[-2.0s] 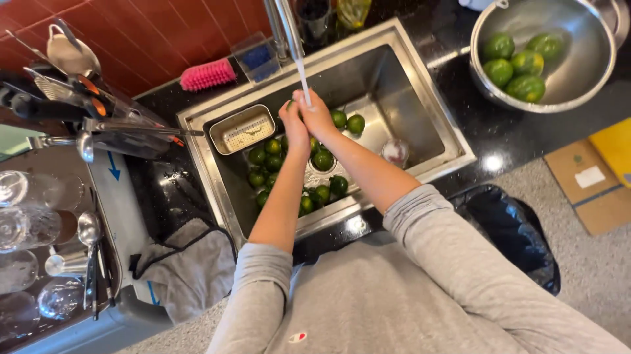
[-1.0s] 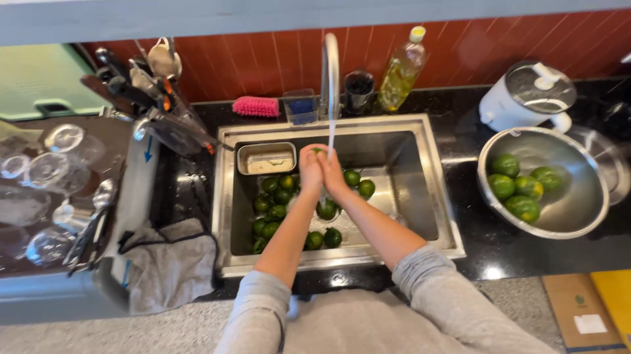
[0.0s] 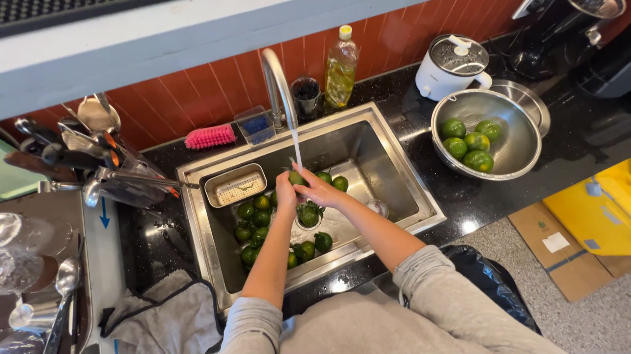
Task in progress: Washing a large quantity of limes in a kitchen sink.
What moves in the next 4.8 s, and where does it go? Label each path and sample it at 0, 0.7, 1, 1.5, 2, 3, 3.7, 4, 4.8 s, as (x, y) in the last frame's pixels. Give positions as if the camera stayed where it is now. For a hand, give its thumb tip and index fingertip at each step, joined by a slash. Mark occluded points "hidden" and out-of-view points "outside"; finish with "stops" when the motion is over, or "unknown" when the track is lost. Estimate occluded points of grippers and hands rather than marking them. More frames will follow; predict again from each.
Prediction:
steel colander bowl: (486, 134) (486, 134) (486, 134) (472, 138) (490, 154) (502, 166) stops
green lime: (297, 177) (344, 213) (407, 177) (497, 162) (503, 181) (512, 185) stops
green lime: (322, 241) (322, 241) hidden hidden hidden (344, 247) (357, 226) (343, 199) (309, 198)
sprig of lime leaves: hidden hidden hidden hidden hidden hidden hidden (323, 188) (266, 216)
left hand: (284, 173)/(293, 174) (311, 189)/(321, 191) (380, 165)/(386, 164) (466, 191)/(458, 173) (462, 196)/(448, 185) (336, 265)/(334, 241) (345, 219)/(336, 221) (329, 196)/(326, 201) (271, 218)/(278, 223)
right hand: (296, 184)/(296, 164) (342, 227)/(341, 202) (398, 193)/(410, 165) (502, 166)/(509, 158) (502, 182)/(508, 176) (370, 221)/(374, 201) (363, 213)/(368, 199) (335, 196)/(334, 193) (300, 190)/(303, 182)

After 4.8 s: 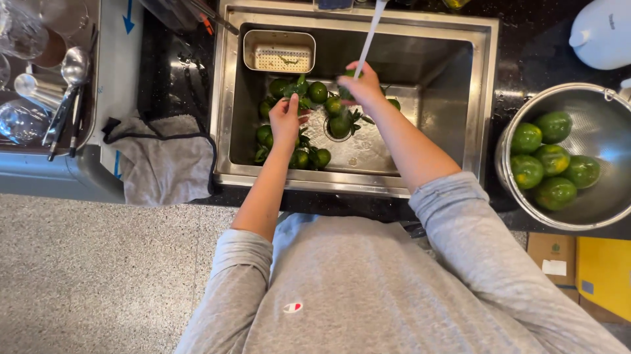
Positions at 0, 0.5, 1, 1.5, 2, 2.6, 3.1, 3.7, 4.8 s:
green lime: (348, 88) (364, 96) (383, 120) (461, 128) (556, 120) stops
green lime with yellow patch: (339, 126) (339, 126) (339, 126) (339, 126) (339, 126) (339, 126) (339, 126) (339, 126) (347, 86)
sprig of lime leaves: (294, 88) (318, 98) (366, 91) (406, 108) (497, 219) (446, 258) hidden hidden hidden
sprig of lime leaves: hidden hidden hidden hidden (350, 106) (350, 106) (350, 106) (350, 106) (353, 74)
left hand: (298, 94)/(304, 102) (319, 102)/(322, 110) (361, 98)/(363, 104) (404, 102)/(407, 111) (494, 218)/(493, 223) (453, 261)/(446, 243) (476, 206)/(460, 217) (345, 1)/(349, 26) (345, 97)/(346, 74)
right hand: (342, 75)/(349, 67) (375, 78)/(367, 80) (384, 132)/(391, 112) (455, 136)/(489, 121) (575, 232)/(586, 230) (476, 312)/(466, 303) (496, 222)/(490, 221) (378, 90)/(377, 95) (389, 82)/(390, 83)

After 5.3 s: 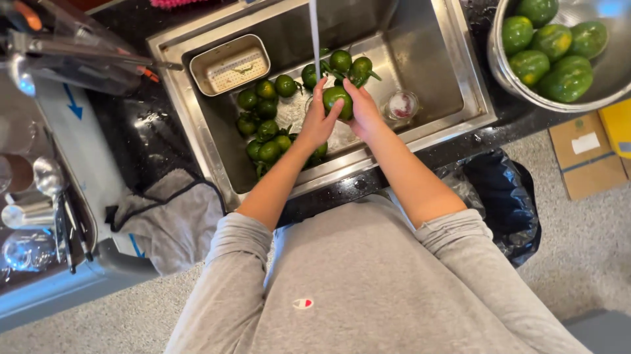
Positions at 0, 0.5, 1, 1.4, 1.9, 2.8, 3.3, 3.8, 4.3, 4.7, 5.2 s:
green lime with yellow patch: (336, 101) (324, 99) (314, 102) (380, 110) (521, 168) (333, 47) (303, 30) (300, 42) (281, 49) (296, 39) (305, 66)
sprig of lime leaves: (345, 76) (341, 76) (361, 78) (456, 114) (566, 217) hidden hidden hidden hidden hidden hidden
left hand: (344, 106)/(332, 82) (322, 82)/(318, 86) (299, 88)/(326, 96) (399, 103)/(386, 92) (550, 144)/(565, 173) (317, 30)/(325, 25) (295, 15)/(296, 13) (291, 31)/(294, 24) (270, 45)/(273, 38) (295, 29)/(286, 21) (292, 44)/(300, 44)
right hand: (345, 79)/(338, 82) (336, 76)/(329, 77) (362, 74)/(356, 76) (451, 118)/(443, 114) (562, 216)/(603, 220) (330, 43)/(330, 24) (311, 14)/(297, 19) (303, 32)/(296, 26) (285, 33)/(273, 37) (307, 25)/(295, 27) (300, 72)/(301, 36)

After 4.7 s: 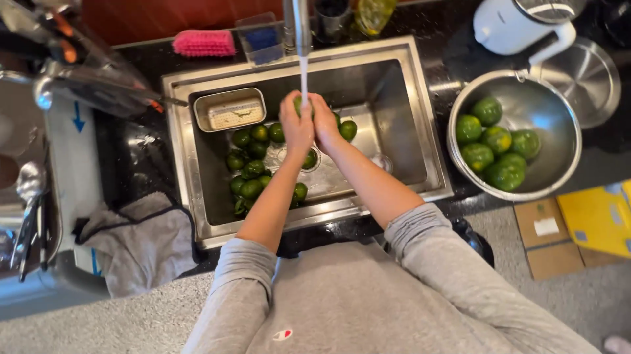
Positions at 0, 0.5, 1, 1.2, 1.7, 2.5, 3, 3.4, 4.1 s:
green lime with yellow patch: (302, 105) (307, 128) (342, 156) (375, 132) (488, 102) (499, 113) stops
green lime: (347, 130) (347, 130) (347, 130) (347, 130) (347, 130) (347, 130) (347, 130) (345, 138) (306, 122)
left hand: (305, 98)/(298, 91) (299, 109)/(306, 110) (330, 129)/(324, 125) (363, 117)/(365, 113) (466, 127)/(470, 94) (303, 83)/(316, 96) (355, 142)/(354, 122) (345, 144)/(345, 127) (307, 118)/(311, 120)
right hand: (315, 96)/(304, 96) (304, 133)/(309, 104) (340, 170)/(347, 137) (370, 149)/(388, 115) (479, 120)/(516, 84) (374, 174)/(371, 165) (361, 166)/(362, 160) (365, 151)/(365, 148) (348, 167)/(349, 164)

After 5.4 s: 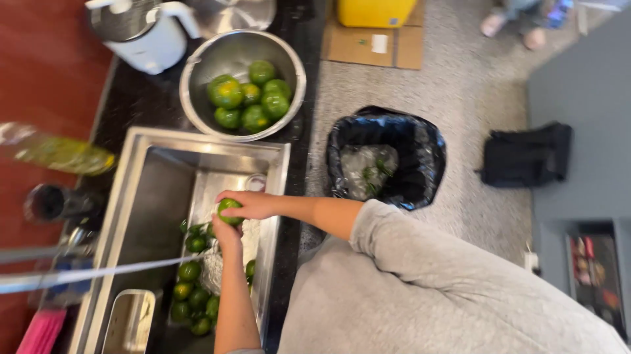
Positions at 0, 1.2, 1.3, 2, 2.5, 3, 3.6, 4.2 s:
green lime: (231, 210) (113, 333) (104, 346) (112, 312) (140, 312) (185, 273) (172, 276) (185, 267)
green lime: (222, 258) (222, 258) (222, 258) (222, 258) (222, 258) (230, 254) (226, 252) (183, 243)
left hand: (212, 214)/(231, 216) (120, 311)/(120, 301) (122, 310)/(116, 306) (125, 285)/(130, 273) (148, 294)/(164, 276) (239, 263)/(214, 256) (234, 254)/(211, 252) (160, 248)/(175, 243)
right hand: (225, 217)/(218, 205) (118, 310)/(118, 301) (113, 305)/(116, 302) (127, 278)/(128, 272) (172, 282)/(161, 274) (229, 257)/(214, 246) (223, 260)/(205, 246) (211, 243)/(202, 230)

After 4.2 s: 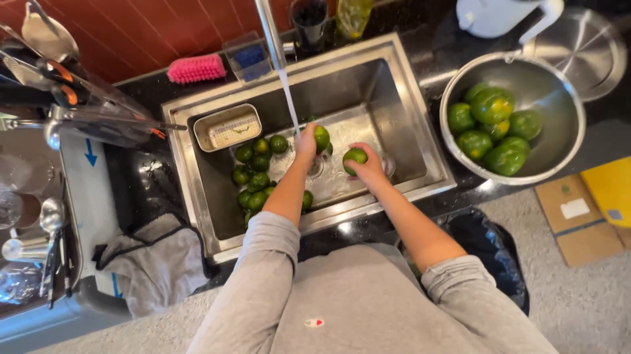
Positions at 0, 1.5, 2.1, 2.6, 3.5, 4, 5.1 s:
green lime: (355, 160) (349, 176) (408, 153) (472, 138) (509, 134) (532, 131) (532, 131)
green lime: (319, 138) (322, 172) (401, 133) (496, 118) hidden hidden hidden
green lime: (332, 155) (332, 155) (332, 155) (332, 155) (332, 155) (335, 156) (309, 163)
left hand: (315, 124)/(321, 132) (307, 161)/(325, 159) (398, 140)/(386, 115) (471, 136)/(481, 97) (310, 126)/(313, 133) (334, 156)/(337, 149) (310, 157)/(311, 157)
right hand: (347, 163)/(351, 148) (351, 191)/(351, 168) (421, 166)/(441, 138) (489, 156)/(524, 121) (358, 160)/(356, 153) (343, 185)/(345, 181) (311, 147)/(311, 146)

